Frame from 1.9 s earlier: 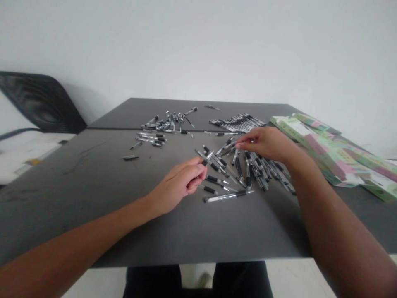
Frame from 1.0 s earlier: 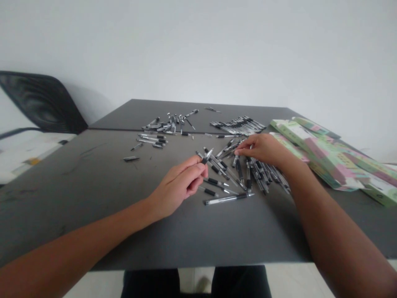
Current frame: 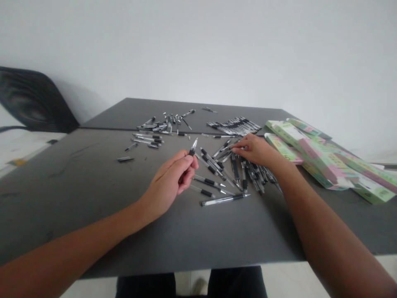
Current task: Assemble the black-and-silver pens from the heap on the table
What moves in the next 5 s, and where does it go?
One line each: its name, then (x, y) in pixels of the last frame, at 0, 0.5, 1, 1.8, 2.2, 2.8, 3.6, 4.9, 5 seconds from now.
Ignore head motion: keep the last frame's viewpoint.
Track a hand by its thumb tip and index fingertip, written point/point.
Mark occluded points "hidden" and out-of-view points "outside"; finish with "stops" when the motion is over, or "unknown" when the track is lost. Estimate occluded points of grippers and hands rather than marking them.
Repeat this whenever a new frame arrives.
black-and-silver pen: (192, 152) (192, 151) (192, 152) (191, 156) (191, 155) (193, 157) (195, 158) (199, 161) (198, 161)
clear pen cap with black clip: (230, 149) (231, 151) (264, 144) (269, 146) (264, 146) (266, 155) (266, 155) (204, 144) (204, 145)
left hand: (192, 158)/(194, 167) (192, 157)/(195, 168) (193, 159)/(195, 167) (196, 161)/(194, 171) (197, 160)/(195, 170) (198, 162)/(195, 172) (199, 163)/(196, 173) (199, 164)/(201, 178) (198, 163)/(202, 177)
right hand: (234, 148)/(232, 148) (238, 151)/(232, 152) (265, 145)/(264, 143) (270, 149)/(266, 144) (264, 147)/(262, 145) (270, 157)/(264, 153) (269, 156)/(267, 155) (209, 135)/(200, 131) (207, 136)/(199, 131)

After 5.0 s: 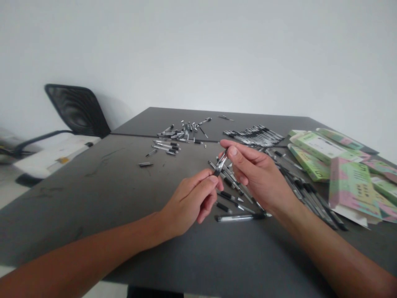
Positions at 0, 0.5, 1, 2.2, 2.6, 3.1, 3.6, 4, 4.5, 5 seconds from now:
black-and-silver pen: (216, 173) (215, 170) (215, 167) (233, 134) (227, 135) (224, 134) (224, 133) (221, 132) hidden hidden
clear pen cap with black clip: (223, 157) (220, 161) (219, 158) (226, 132) (221, 135) (220, 133) (221, 132) (219, 132) hidden hidden
small clear pen piece: hidden hidden hidden hidden hidden hidden hidden (221, 145) (214, 130) (224, 158)
left hand: (217, 176)/(219, 191) (218, 173)/(220, 187) (218, 171)/(218, 184) (217, 175)/(223, 178) (225, 189)/(226, 188) (225, 191)/(224, 192) (224, 192)/(224, 194) (225, 192)/(224, 193) (224, 193)/(224, 195) (220, 185)/(214, 192)
right hand: (228, 149)/(218, 143) (226, 157)/(213, 149) (224, 158)/(214, 144) (232, 133)/(234, 135) (226, 136)/(229, 136) (226, 135)/(228, 133) (225, 135)/(229, 135) (219, 145)/(220, 145) (210, 126)/(211, 132) (226, 155)/(221, 151)

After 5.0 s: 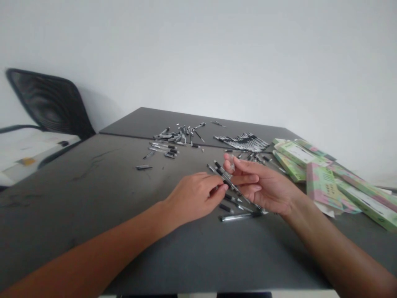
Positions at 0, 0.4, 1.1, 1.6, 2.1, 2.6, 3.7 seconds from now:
small clear pen piece: (231, 162) (227, 172) (235, 159) (221, 167) (218, 170) (214, 171) (203, 154)
left hand: (225, 187)/(218, 194) (218, 185)/(216, 191) (220, 187)/(214, 195) (221, 170)/(218, 156) (219, 174)/(220, 169) (213, 175)/(217, 170) (204, 149)/(206, 155)
right hand: (234, 159)/(228, 156) (230, 171)/(224, 170) (236, 156)/(233, 160) (225, 170)/(221, 166) (221, 171)/(221, 161) (220, 174)/(217, 162) (222, 172)/(222, 153)

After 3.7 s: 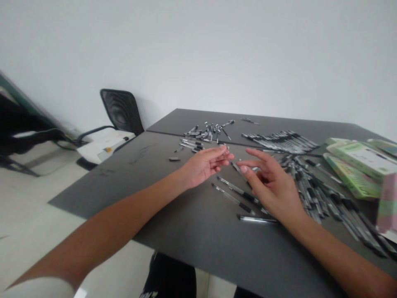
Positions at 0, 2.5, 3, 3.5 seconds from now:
left hand: (226, 146)/(228, 152) (145, 126)/(141, 120) (198, 145)/(198, 145) (193, 149)/(194, 149)
right hand: (242, 170)/(246, 151) (256, 164)/(252, 162) (267, 157)/(265, 158) (262, 162)/(260, 163)

